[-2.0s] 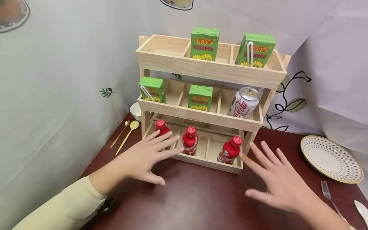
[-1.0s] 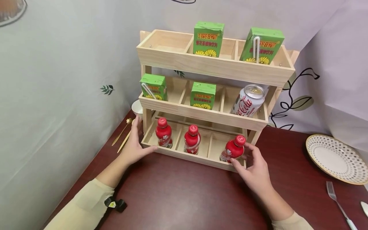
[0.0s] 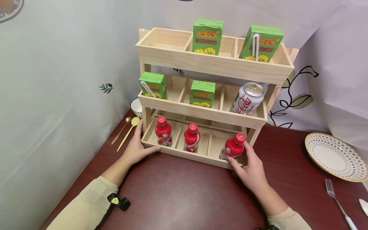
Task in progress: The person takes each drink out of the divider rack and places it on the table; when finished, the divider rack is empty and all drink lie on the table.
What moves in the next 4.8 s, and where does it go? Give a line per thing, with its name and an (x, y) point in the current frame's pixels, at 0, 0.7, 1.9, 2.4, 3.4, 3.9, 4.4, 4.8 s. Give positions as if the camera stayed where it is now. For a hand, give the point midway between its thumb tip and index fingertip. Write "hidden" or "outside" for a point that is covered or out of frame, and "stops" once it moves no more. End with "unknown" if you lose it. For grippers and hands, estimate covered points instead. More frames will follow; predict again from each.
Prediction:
red drink bottle: (232, 148) (232, 148) (272, 141) (276, 139) (269, 138) (270, 126) (270, 121) (271, 119)
right hand: (232, 151) (232, 152) (275, 141) (279, 141) (271, 140) (269, 130) (267, 125) (266, 124)

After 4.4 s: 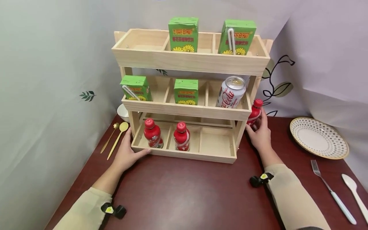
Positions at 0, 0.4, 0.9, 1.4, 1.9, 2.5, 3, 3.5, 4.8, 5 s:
red drink bottle: (182, 137) (182, 137) (182, 137) (182, 137) (182, 137) (182, 137) (182, 137) (188, 137) (253, 118) (275, 110)
right hand: (253, 116) (252, 116) (254, 115) (264, 118) (245, 135) (189, 143) (179, 140) (186, 138) (258, 119) (281, 110)

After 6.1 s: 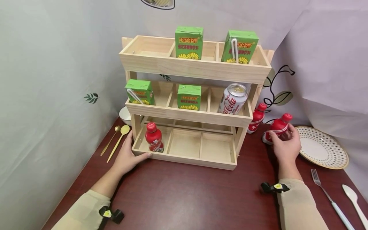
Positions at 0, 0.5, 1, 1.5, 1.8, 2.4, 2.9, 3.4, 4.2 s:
right hand: (280, 127) (280, 128) (276, 128) (279, 129) (271, 133) (231, 148) (187, 159) (169, 155) (155, 140)

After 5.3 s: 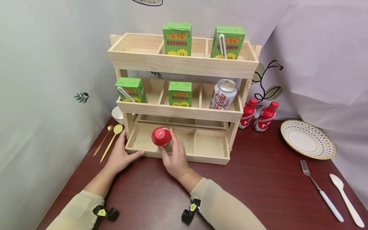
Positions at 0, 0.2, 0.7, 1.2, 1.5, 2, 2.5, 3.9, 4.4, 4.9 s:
red drink bottle: (163, 139) (166, 141) (195, 155) (241, 161) (258, 156) (256, 144) (253, 132) (248, 122) stops
right hand: (161, 138) (166, 143) (196, 155) (241, 162) (258, 158) (255, 146) (250, 135) (261, 125) (257, 105) (227, 96)

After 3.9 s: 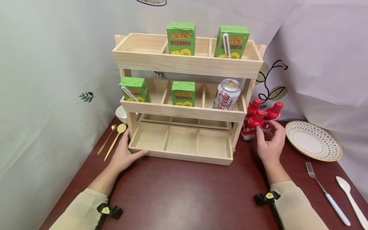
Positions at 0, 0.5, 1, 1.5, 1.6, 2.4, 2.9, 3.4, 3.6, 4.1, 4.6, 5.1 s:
silver Coca-Cola can: (227, 95) (227, 95) (227, 95) (228, 95) (229, 95) (230, 96) (243, 94) (270, 99) (271, 103) (281, 114) (276, 127) (272, 132)
right hand: (265, 125) (261, 105) (231, 96) (231, 96) (232, 96) (230, 97) (244, 95) (271, 101) (273, 104) (285, 114) (280, 125) (278, 129)

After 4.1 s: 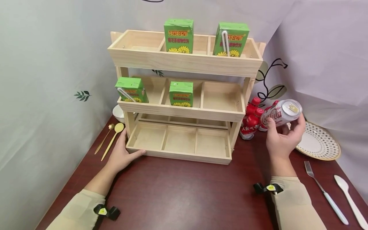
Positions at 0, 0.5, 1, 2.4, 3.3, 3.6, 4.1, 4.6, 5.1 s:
silver Coca-Cola can: (281, 113) (275, 126) (272, 131) (268, 130) stops
green tea carton: (181, 95) (181, 95) (181, 95) (181, 95) (180, 95) (181, 95) (187, 102) (204, 106) (222, 124)
right hand: (284, 113) (279, 124) (277, 128) (248, 111) (184, 91) (186, 91) (194, 100) (214, 108) (234, 125)

